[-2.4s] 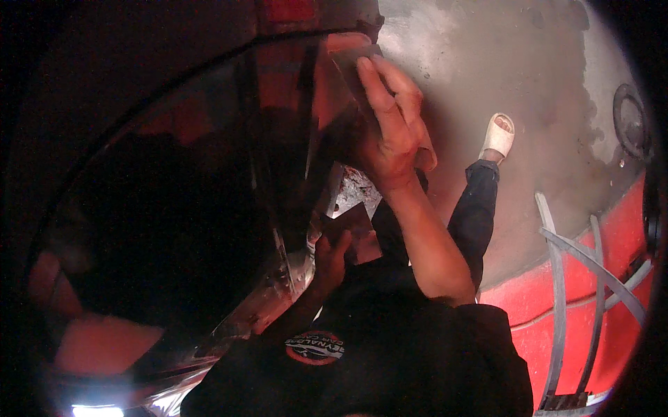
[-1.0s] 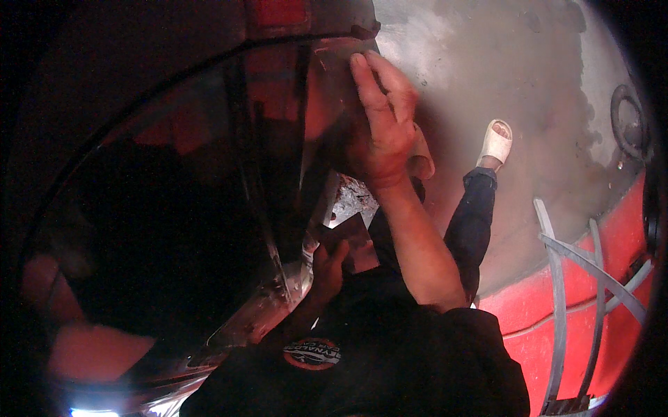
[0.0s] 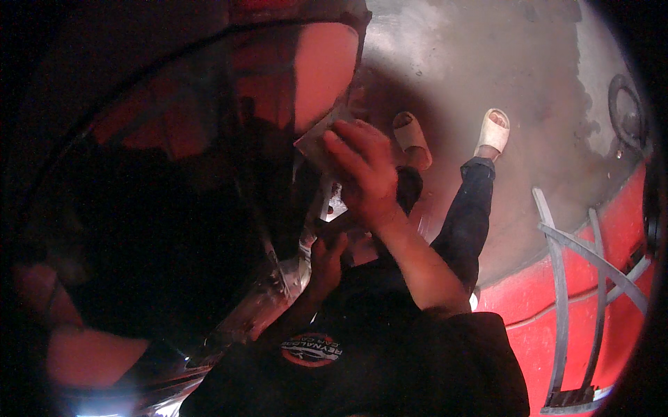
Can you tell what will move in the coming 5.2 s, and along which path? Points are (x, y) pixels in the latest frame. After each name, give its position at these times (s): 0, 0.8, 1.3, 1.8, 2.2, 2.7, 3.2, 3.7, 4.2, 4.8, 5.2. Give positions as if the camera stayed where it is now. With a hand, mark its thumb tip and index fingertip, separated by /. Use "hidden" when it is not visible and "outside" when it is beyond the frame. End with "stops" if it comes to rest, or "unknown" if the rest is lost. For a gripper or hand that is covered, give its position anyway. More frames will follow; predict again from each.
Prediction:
thin metal putty spreader: (324, 144) (343, 57) (339, 131) (356, 56) (333, 62) (367, 95) (363, 54) (344, 122) (371, 51) (338, 131) (377, 59)
left hand: (345, 235)/(345, 223) (347, 238)/(345, 225) (346, 236)/(344, 222) (348, 236)/(349, 227) (347, 236)/(352, 236) (346, 233)/(348, 224) stops
right hand: (335, 156)/(332, 126) (356, 90)/(350, 44) (345, 144)/(347, 115) (362, 79)/(360, 35) (336, 95)/(328, 54) (364, 111)/(369, 81) (368, 71)/(365, 41) (353, 131)/(348, 109) (377, 62)/(372, 31) (345, 144)/(342, 118) (376, 75)/(378, 45)

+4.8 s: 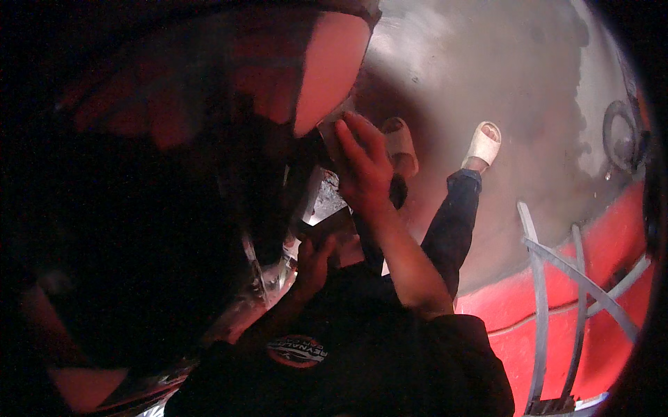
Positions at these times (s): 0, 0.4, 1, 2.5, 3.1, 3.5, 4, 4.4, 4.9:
thin metal putty spreader: (334, 133) (384, 63) (339, 111) (322, 142) (362, 113) (335, 151) (383, 239) (399, 313) (404, 334)
shiny metal putty spreader: (333, 238) (335, 240) (335, 240) hidden (345, 237) (334, 222) (366, 242) (377, 221) (362, 324)
left hand: (331, 236)/(334, 230) (331, 240)/(331, 228) (332, 239)/(334, 226) (339, 232)/(340, 221) (344, 238)/(347, 227) (344, 224)/(342, 210) (350, 225)/(363, 210) (359, 216)/(371, 203) (341, 336)/(371, 302)
right hand: (339, 148)/(340, 121) (380, 79)/(388, 48) (340, 127)/(343, 97) (323, 175)/(323, 129) (358, 124)/(360, 111) (333, 174)/(330, 142) (393, 253)/(378, 235) (410, 317)/(384, 318) (435, 337)/(384, 335)

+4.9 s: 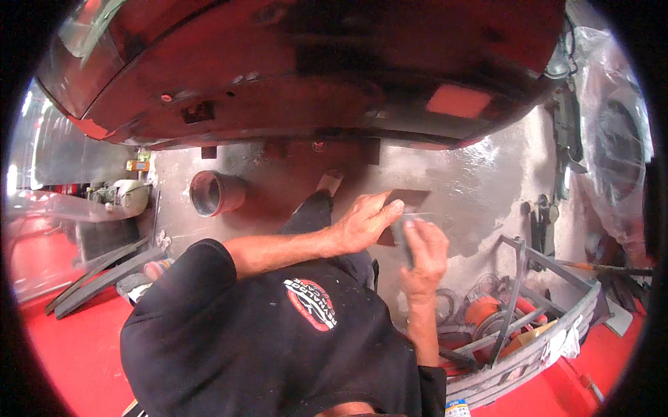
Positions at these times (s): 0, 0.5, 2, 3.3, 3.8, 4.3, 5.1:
thin metal putty spreader: (403, 238) (364, 255) (377, 241) (493, 69) (450, 123) (462, 97) (506, 71)
shiny metal putty spreader: (402, 211) (369, 209) (273, 161) (226, 216) (226, 205) (231, 208) (231, 211)
left hand: (402, 204)/(401, 206) (365, 190)/(379, 192) (263, 155)/(273, 144) (227, 219)/(223, 209) (226, 211)/(221, 203) (233, 214)/(227, 203) (231, 216)/(226, 204)
right hand: (413, 252)/(411, 225) (358, 270)/(357, 249) (374, 249)/(380, 223) (485, 96)/(480, 39) (444, 141)/(445, 104) (457, 127)/(454, 71) (501, 99)/(499, 40)

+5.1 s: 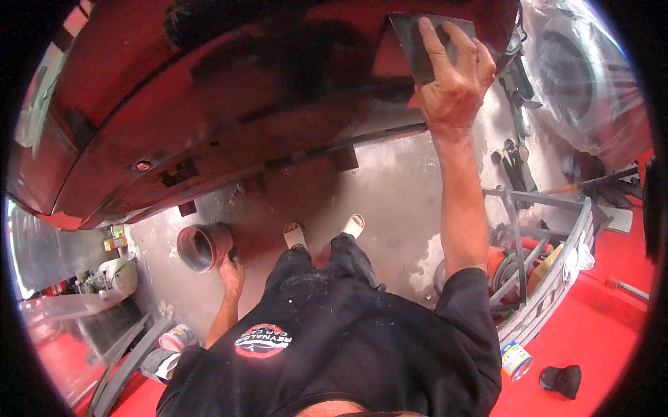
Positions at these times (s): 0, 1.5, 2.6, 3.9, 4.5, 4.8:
thin metal putty spreader: (430, 44) (399, 105) hidden (429, 107) (414, 100) (368, 175)
shiny metal putty spreader: (234, 253) (247, 227) (304, 162) (294, 214) (295, 206) (321, 174)
left hand: (236, 258)/(227, 249) (247, 228)/(241, 220) (291, 160)/(293, 148) (287, 210)/(291, 203) (284, 202)/(288, 193) (309, 164)/(314, 158)
right hand: (434, 66)/(417, 24) (399, 122)/(389, 92) (409, 187)/(406, 156) (422, 116)/(425, 88) (412, 113)/(404, 86) (371, 203)/(362, 175)

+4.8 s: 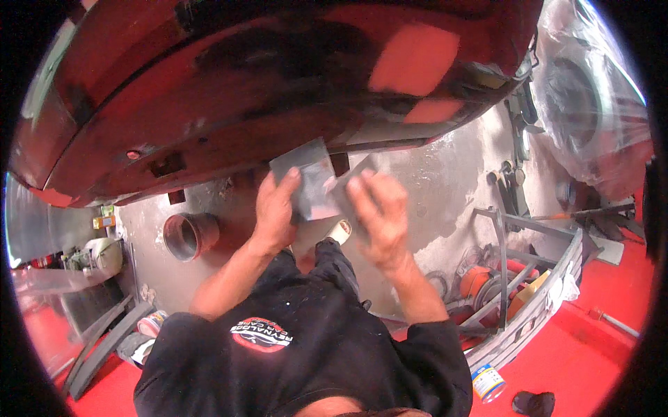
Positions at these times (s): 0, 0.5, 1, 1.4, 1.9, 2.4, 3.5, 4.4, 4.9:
thin metal putty spreader: (353, 188) (354, 225) (434, 90) (429, 60) (402, 104) (436, 95) (408, 177) (332, 220) (442, 125)
shiny metal putty spreader: (307, 180) (335, 189) (280, 214) (273, 224) (272, 220) (275, 220) (292, 205) (305, 154) (258, 194)
left hand: (296, 169)/(303, 163) (336, 192)/(335, 175) (272, 208)/(280, 201) (267, 215)/(275, 208) (265, 211)/(268, 204) (270, 212)/(273, 205) (282, 196)/(289, 186) (299, 148)/(306, 138) (255, 189)/(264, 183)
right hand: (353, 215)/(347, 187) (362, 241)/(347, 215) (426, 107)/(428, 66) (422, 75)/(421, 37) (402, 124)/(389, 87) (417, 108)/(428, 77) (396, 187)/(408, 154) (351, 244)/(342, 220) (431, 128)/(454, 118)

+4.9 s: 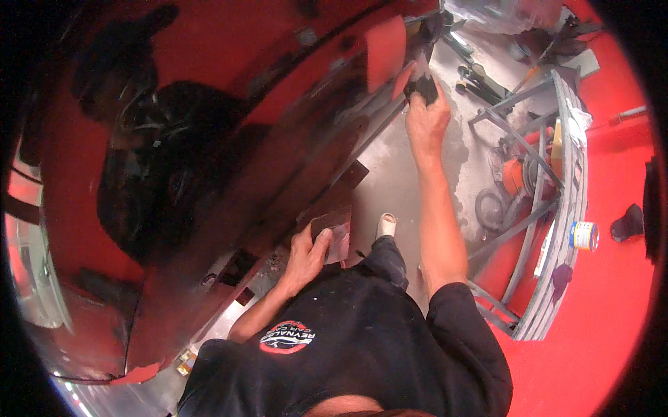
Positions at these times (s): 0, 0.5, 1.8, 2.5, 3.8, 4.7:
thin metal putty spreader: (420, 83) (390, 99) (428, 63) (378, 70) (426, 73) (388, 214)
shiny metal putty spreader: (331, 235) (322, 233) (325, 235) (322, 236) (323, 238) (346, 216)
left hand: (327, 232)/(327, 223) (318, 227)/(319, 220) (321, 229)/(319, 222) (318, 231)/(317, 222) (318, 230)/(317, 227) (332, 200)/(342, 193)
right hand: (416, 91)/(422, 73) (390, 112)/(395, 82) (428, 77)/(433, 44) (379, 94)/(373, 44) (423, 84)/(425, 68) (389, 236)/(377, 217)

